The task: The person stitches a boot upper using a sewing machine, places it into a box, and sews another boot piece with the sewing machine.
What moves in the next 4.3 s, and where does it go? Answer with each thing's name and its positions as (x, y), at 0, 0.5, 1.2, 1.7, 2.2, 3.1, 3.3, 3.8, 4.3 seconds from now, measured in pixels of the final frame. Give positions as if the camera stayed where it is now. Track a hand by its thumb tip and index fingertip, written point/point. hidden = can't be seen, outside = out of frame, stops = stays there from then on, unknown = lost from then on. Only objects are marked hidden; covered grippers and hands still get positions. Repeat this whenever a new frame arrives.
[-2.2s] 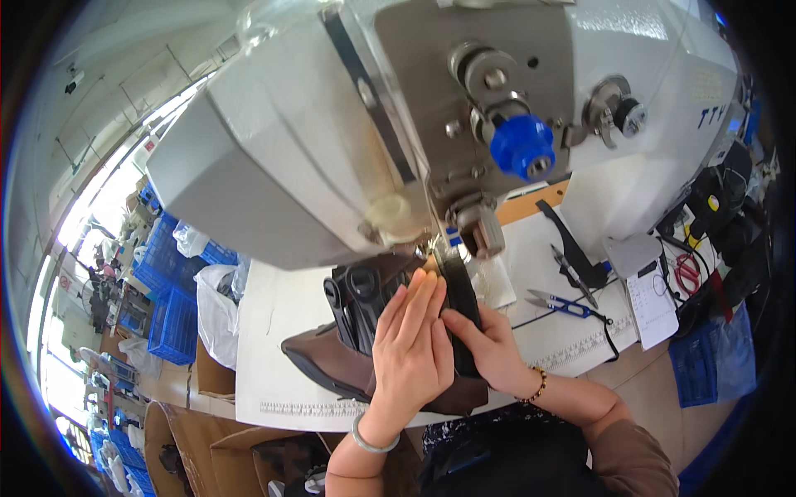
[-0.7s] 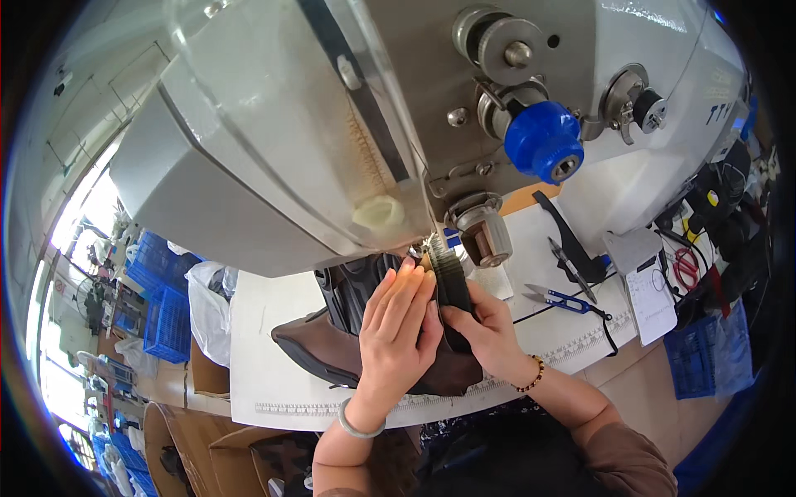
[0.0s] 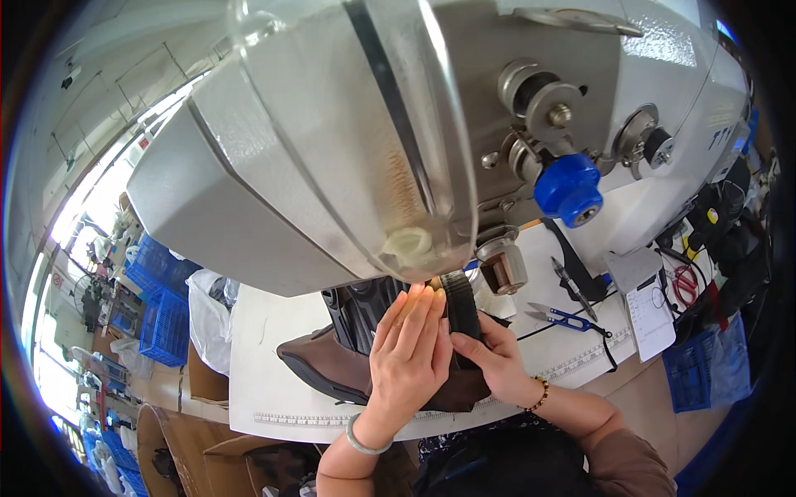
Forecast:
brown and black boot upper: (363, 348) (360, 347) (357, 347) (359, 351) (358, 351) (412, 350) (408, 341) (393, 346) (387, 356)
left hand: (440, 322)/(438, 295) (434, 320)/(433, 300) (436, 317)/(433, 294) (432, 317)/(435, 294) (428, 314)/(431, 291) (443, 384)/(419, 342) (442, 382)/(422, 352) (433, 384)/(429, 359) (439, 381)/(437, 359)
right hand: (455, 338)/(443, 318) (452, 331)/(440, 315) (461, 327)/(444, 313) (457, 329)/(442, 310) (457, 330)/(445, 308) (459, 398)/(459, 371) (465, 413)/(462, 385) (475, 428)/(476, 419) (472, 414)/(455, 412)

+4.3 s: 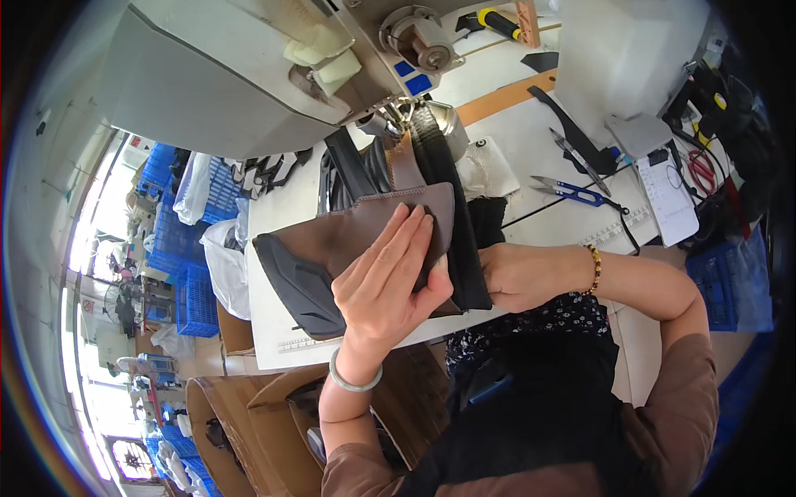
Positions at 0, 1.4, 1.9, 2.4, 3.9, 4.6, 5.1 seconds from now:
brown and black boot upper: (373, 234) (348, 229) (348, 240) (353, 235) (351, 229) stops
left hand: (430, 252)/(422, 224) (468, 257)/(411, 157) (475, 261)/(419, 170) (473, 255)/(417, 168) (456, 236)/(417, 166) (457, 228)/(429, 171) (454, 215)/(420, 161)
right hand: (481, 299)/(462, 298) (438, 204)/(424, 186) (443, 202)/(432, 189) (441, 196)/(429, 182) (441, 202)/(427, 181) (448, 205)/(429, 180) (447, 204)/(427, 173)

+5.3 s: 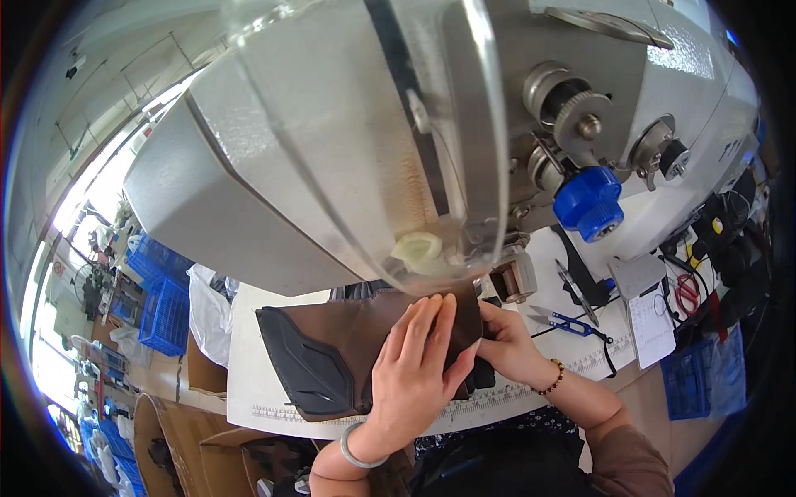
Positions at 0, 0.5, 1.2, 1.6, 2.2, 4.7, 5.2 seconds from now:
brown and black boot upper: (369, 343) (369, 337) (367, 328) (374, 326) (371, 320) (417, 328) (416, 329)
left hand: (466, 350)/(450, 305) (461, 342)/(446, 303) (453, 336)/(448, 307) (462, 323)/(451, 293) (442, 323)/(446, 287) (397, 311)/(426, 292) (396, 314)/(425, 293)
right hand: (458, 342)/(446, 312) (458, 337)/(447, 309) (449, 335)/(442, 318) (463, 387)/(453, 358) (508, 271)/(509, 266) unknown

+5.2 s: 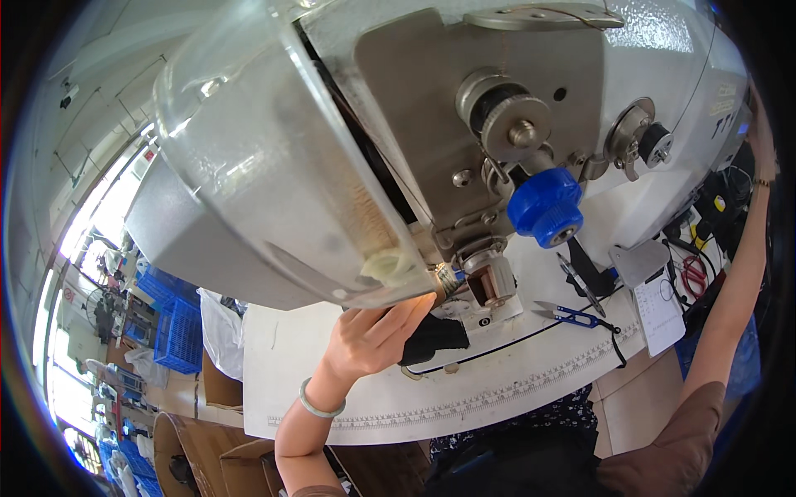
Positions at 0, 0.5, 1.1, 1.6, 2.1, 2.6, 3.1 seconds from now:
left hand: (397, 319)/(423, 297) (401, 317)/(425, 296) (404, 313)/(426, 294) (404, 308)/(418, 303) (416, 310)/(415, 303) (411, 303)/(413, 298) (384, 311)/(391, 290)

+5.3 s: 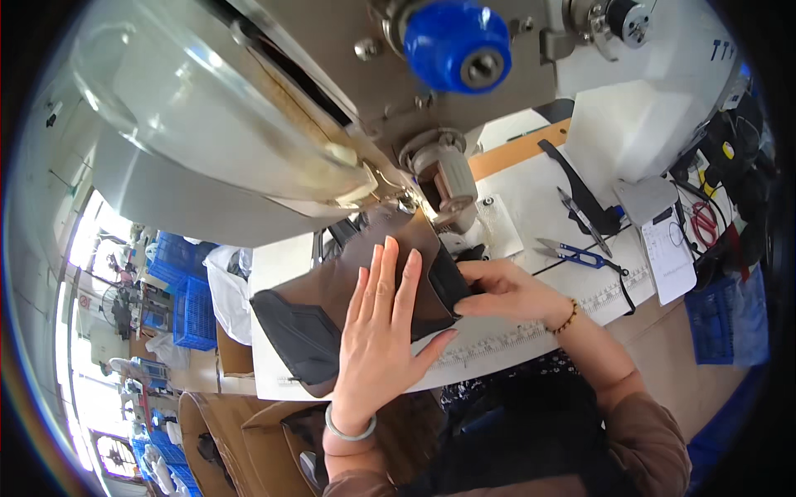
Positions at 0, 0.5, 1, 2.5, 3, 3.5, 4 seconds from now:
brown and black boot upper: (354, 296) (356, 296) (341, 286) (333, 293) (330, 282) (358, 278) (362, 289)
left hand: (438, 328)/(411, 253) (435, 334)/(413, 252) (425, 286)/(410, 234) (413, 266)/(410, 251) (409, 253)/(399, 229) (403, 316)/(369, 237) (416, 327)/(375, 245)
right hand: (458, 301)/(438, 289) (469, 319)/(466, 309) (431, 271)/(426, 270) (435, 273)/(426, 265) (436, 264)/(428, 259) (428, 297)/(440, 281) (446, 288)/(436, 267)

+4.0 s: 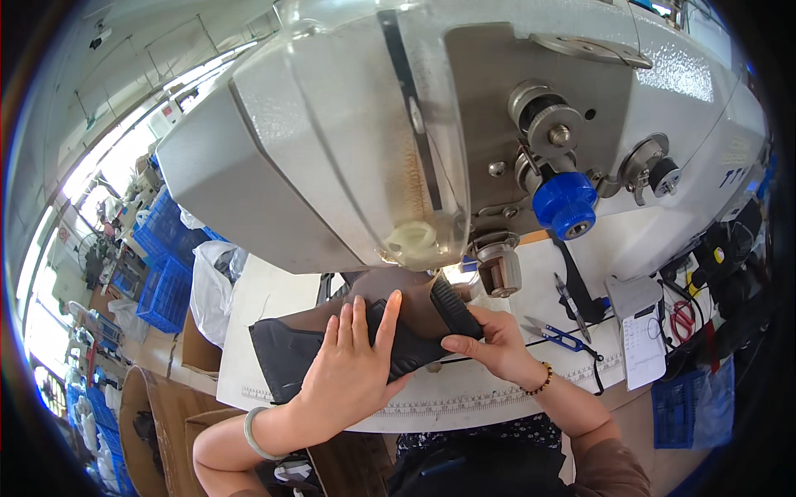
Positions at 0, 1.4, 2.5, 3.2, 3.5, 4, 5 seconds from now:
brown and black boot upper: (367, 329) (392, 376) (382, 343) (373, 318) (382, 310) (370, 307) (379, 298)
left hand: (407, 374)/(391, 294) (414, 313)/(419, 298) (418, 433)/(452, 365) (378, 351)/(400, 317) (373, 346)/(406, 313) (406, 344)/(418, 309) (419, 338)/(397, 312)
right hand: (445, 346)/(438, 325) (475, 304)/(477, 301) (475, 283)/(501, 266) (473, 315)/(477, 296) (469, 326)/(459, 309) (460, 327)/(457, 312) (446, 343)/(450, 319)

